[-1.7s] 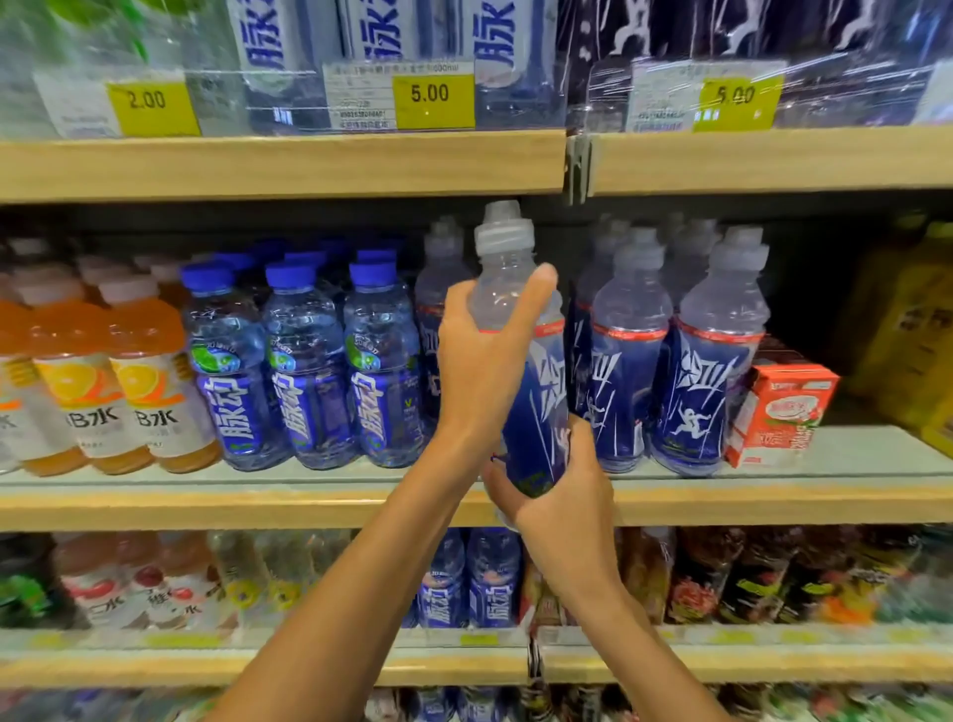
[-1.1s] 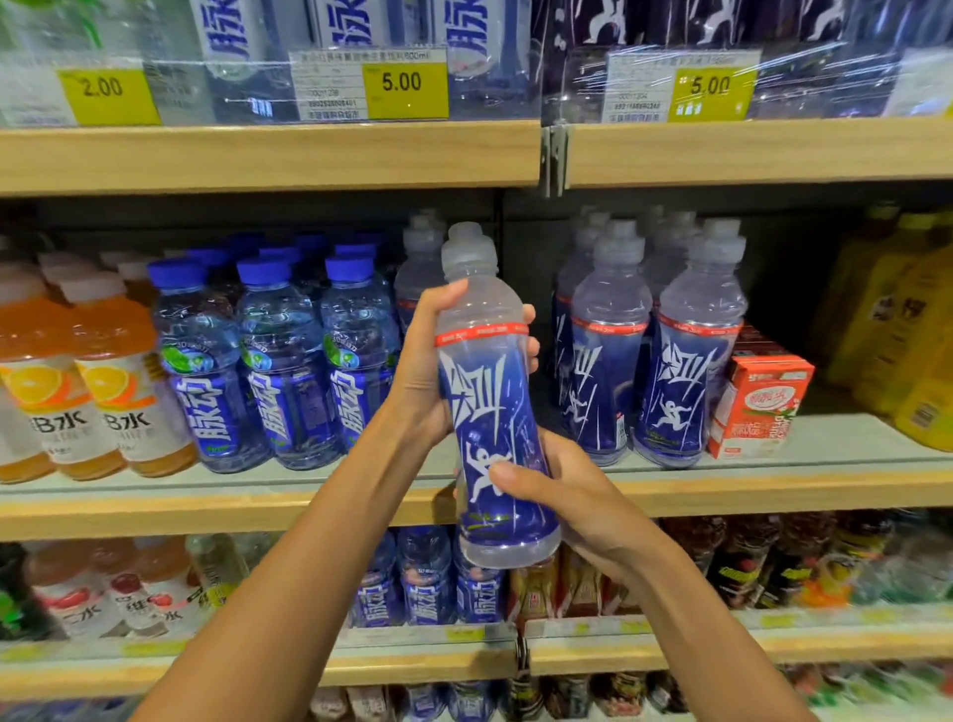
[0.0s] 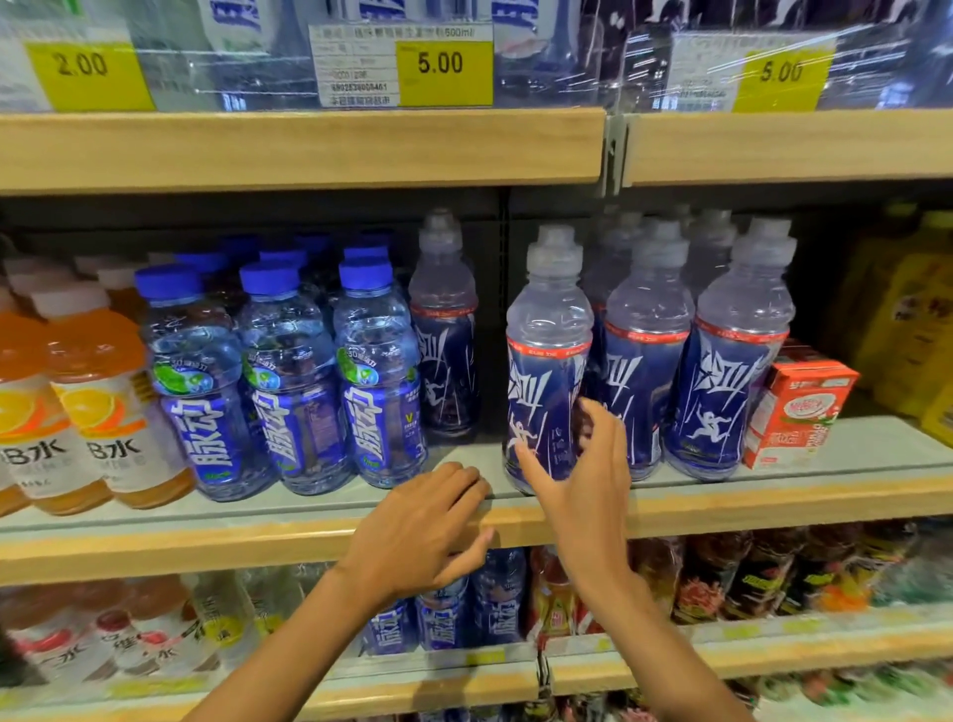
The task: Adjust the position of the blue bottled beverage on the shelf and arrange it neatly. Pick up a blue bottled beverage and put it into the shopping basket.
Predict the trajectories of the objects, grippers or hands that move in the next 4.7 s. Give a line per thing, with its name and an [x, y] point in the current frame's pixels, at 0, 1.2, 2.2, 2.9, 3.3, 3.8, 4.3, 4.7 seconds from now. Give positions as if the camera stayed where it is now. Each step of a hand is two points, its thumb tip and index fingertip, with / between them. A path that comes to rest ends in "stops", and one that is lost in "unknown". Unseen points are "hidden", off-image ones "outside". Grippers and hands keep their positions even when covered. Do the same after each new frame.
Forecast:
sports drink bottle with white cap and navy label: [546, 362] [551, 321] stops
sports drink bottle with white cap and navy label: [444, 327] [440, 328] [537, 412] [532, 482] [541, 470] [616, 505] outside outside
left hand: [493, 526]/[482, 493] [455, 525]/[450, 492] [450, 383]/[469, 381] [502, 325]/[528, 324] [516, 336]/[541, 329] [591, 390]/[599, 383] outside outside
right hand: [516, 440]/[571, 401] [430, 392]/[478, 352] [490, 446]/[520, 400] [526, 536]/[482, 475] [519, 566]/[488, 496] [562, 586]/[548, 523] outside outside

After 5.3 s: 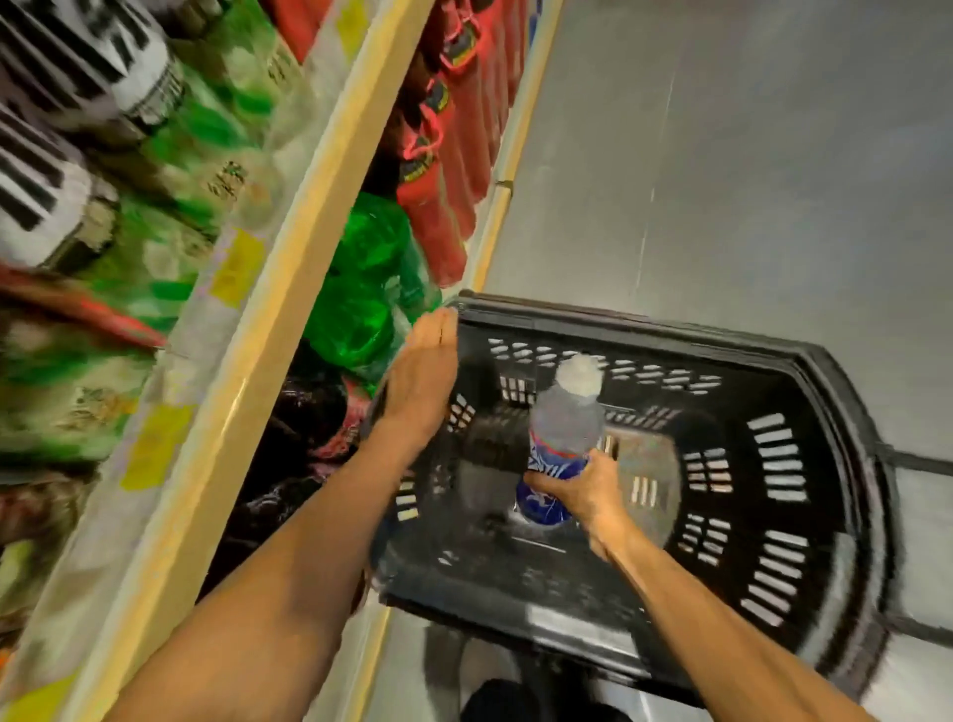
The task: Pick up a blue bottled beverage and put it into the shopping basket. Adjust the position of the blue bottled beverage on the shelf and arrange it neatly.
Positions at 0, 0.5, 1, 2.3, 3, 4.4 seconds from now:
sports drink bottle with white cap and navy label: [561, 442] [497, 443] [475, 444] hidden hidden hidden
left hand: [442, 345]/[443, 297] [442, 338]/[432, 302] [423, 352]/[423, 318] unknown
right hand: [524, 481]/[548, 445] [476, 471]/[500, 447] [482, 490]/[495, 475] unknown

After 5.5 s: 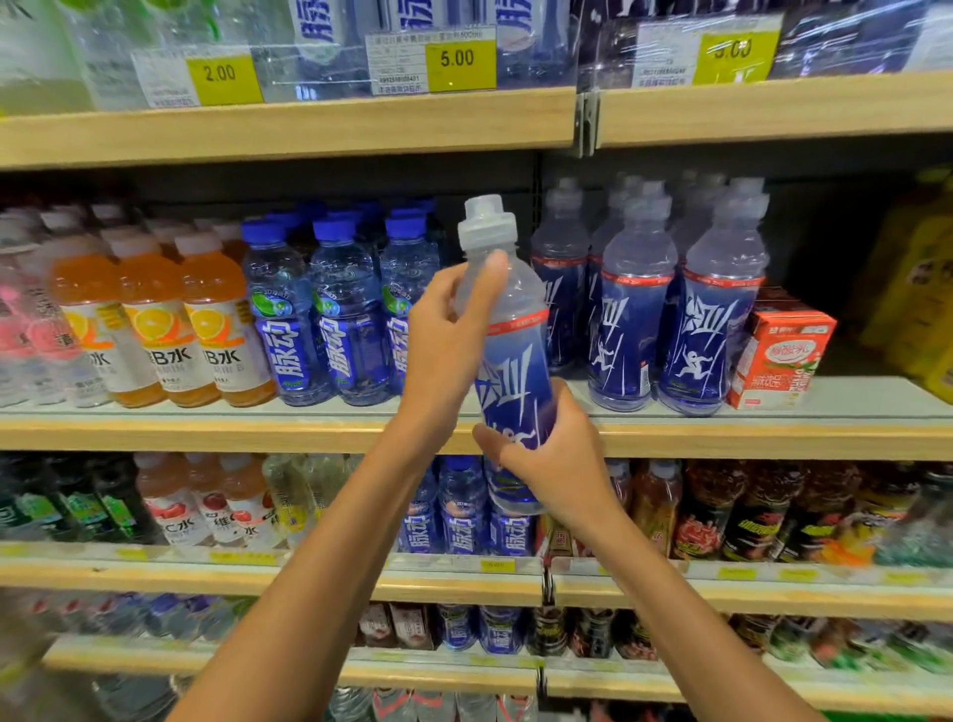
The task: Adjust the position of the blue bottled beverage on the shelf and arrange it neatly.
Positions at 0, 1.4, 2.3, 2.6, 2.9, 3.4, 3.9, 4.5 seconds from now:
sports drink bottle with white cap and navy label: [506, 357] [503, 348] [568, 322] [567, 309] [558, 307] [556, 296] stops
left hand: [499, 263]/[500, 273] [527, 249]/[509, 248] [499, 362]/[505, 362] [509, 429]/[503, 411] [507, 432]/[502, 414] [507, 430]/[502, 413] [418, 423]/[421, 411] [377, 429]/[384, 409]
right hand: [468, 431]/[506, 392] [458, 444]/[505, 398] [525, 376]/[568, 350] [523, 355]/[574, 337] [536, 380]/[584, 352] [538, 368]/[590, 339] [500, 378]/[513, 355] [386, 349]/[429, 337]

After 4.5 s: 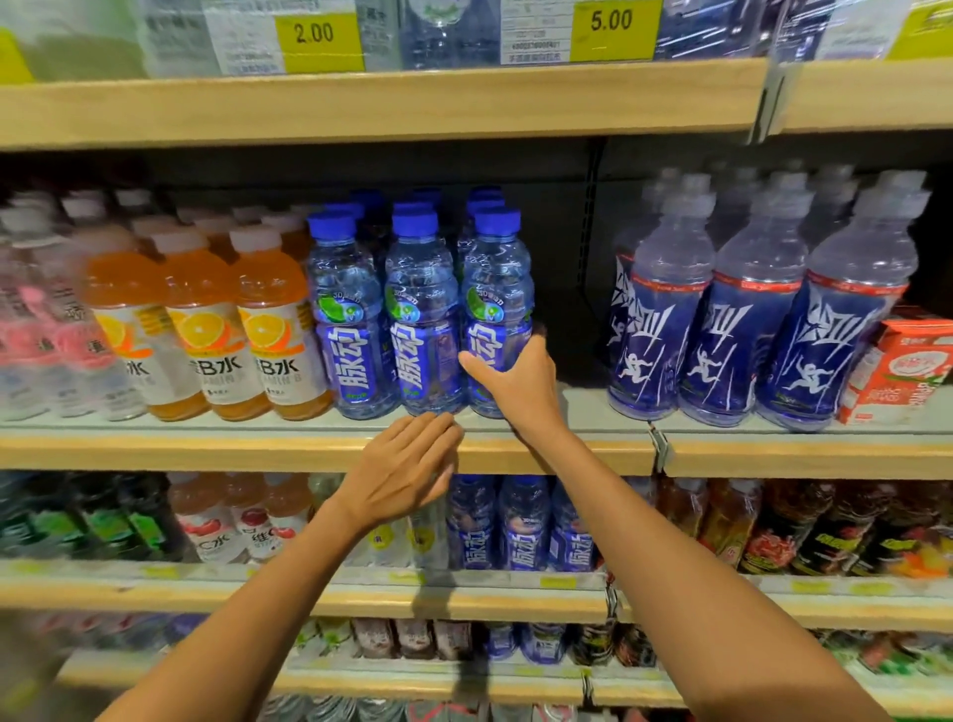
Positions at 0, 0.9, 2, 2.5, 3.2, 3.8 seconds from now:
blue-capped bottle with blue label: [497, 313] [390, 375] [455, 345] [426, 335] [437, 351] [462, 346]
left hand: [457, 448]/[455, 423] [443, 290]/[434, 287] [467, 255]/[463, 266] [449, 245]/[481, 249] [448, 264]/[497, 273] [492, 258]/[475, 254]
right hand: [459, 357]/[503, 343] [359, 445]/[413, 383] [429, 419]/[476, 391] [470, 397]/[428, 394] [414, 421]/[428, 392] [418, 410]/[486, 377]

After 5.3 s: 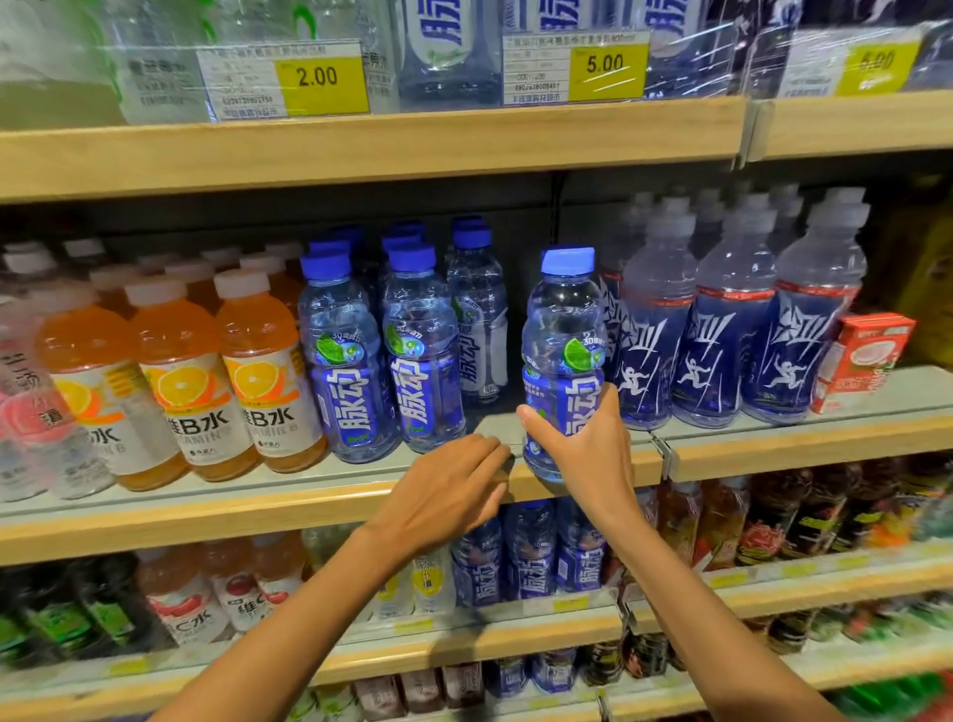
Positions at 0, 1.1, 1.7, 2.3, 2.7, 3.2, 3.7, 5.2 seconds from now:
blue-capped bottle with blue label: [564, 366] [547, 307] [562, 304] stops
blue-capped bottle with white label: [476, 316] [476, 316] [478, 318] [516, 346] [522, 349] [485, 404] stops
left hand: [501, 477]/[500, 450] [476, 488]/[484, 457] [476, 491]/[486, 457] [476, 489]/[482, 456] [481, 492]/[479, 465] [501, 315]/[488, 313] [488, 308]/[523, 301] [490, 302]/[529, 283]
right hand: [517, 409]/[567, 390] [550, 375]/[568, 359] [474, 370]/[499, 359] [497, 407]/[536, 378] [485, 398]/[535, 379] [450, 486]/[487, 435] [524, 461]/[440, 457] [494, 511]/[463, 448]

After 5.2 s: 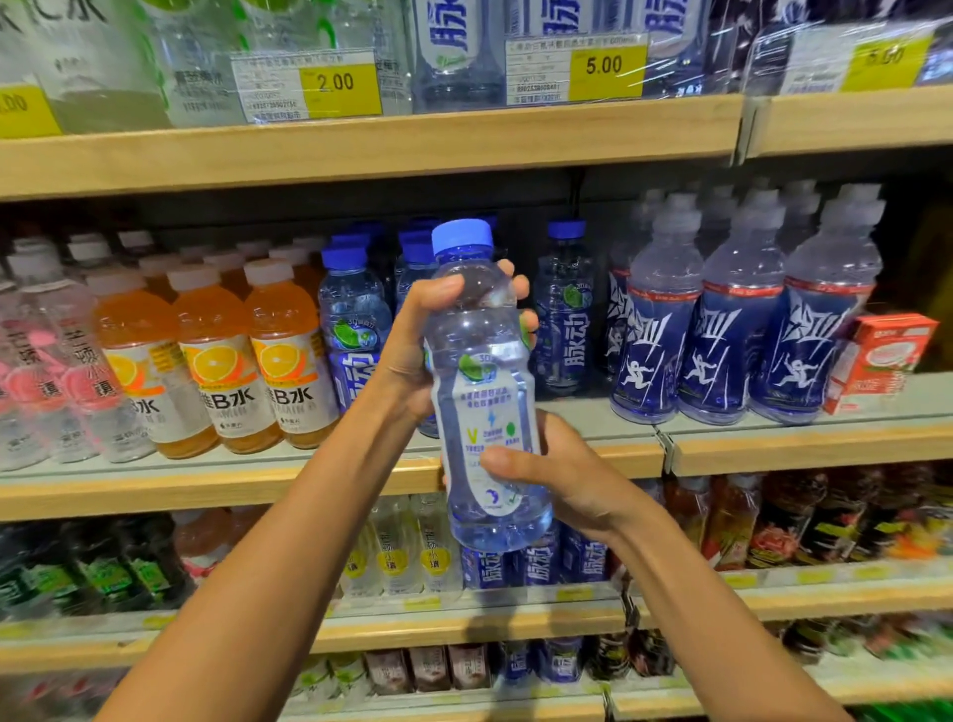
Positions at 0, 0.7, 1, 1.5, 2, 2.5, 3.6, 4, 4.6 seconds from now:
blue-capped bottle with white label: [484, 387] [559, 351] [573, 341] [573, 334] [574, 316] [572, 308] [585, 304] stops
blue-capped bottle with white label: [485, 286] [485, 286] [485, 286] [485, 286] [485, 286] [485, 286] [492, 303] [526, 339] [552, 351]
left hand: [480, 288]/[525, 273] [500, 359]/[512, 364] [522, 465]/[517, 443] [522, 468]/[518, 439] [522, 467]/[518, 440] [497, 469]/[495, 445] [509, 461]/[499, 432] [506, 463]/[494, 442] [486, 407]/[487, 403]
right hand: [478, 479]/[459, 426] [512, 406]/[565, 378] [528, 387]/[581, 372] [547, 393]/[590, 365] [558, 368]/[593, 349] [561, 372]/[592, 349] [472, 358]/[509, 350] [501, 401]/[555, 371] [511, 403]/[542, 370]

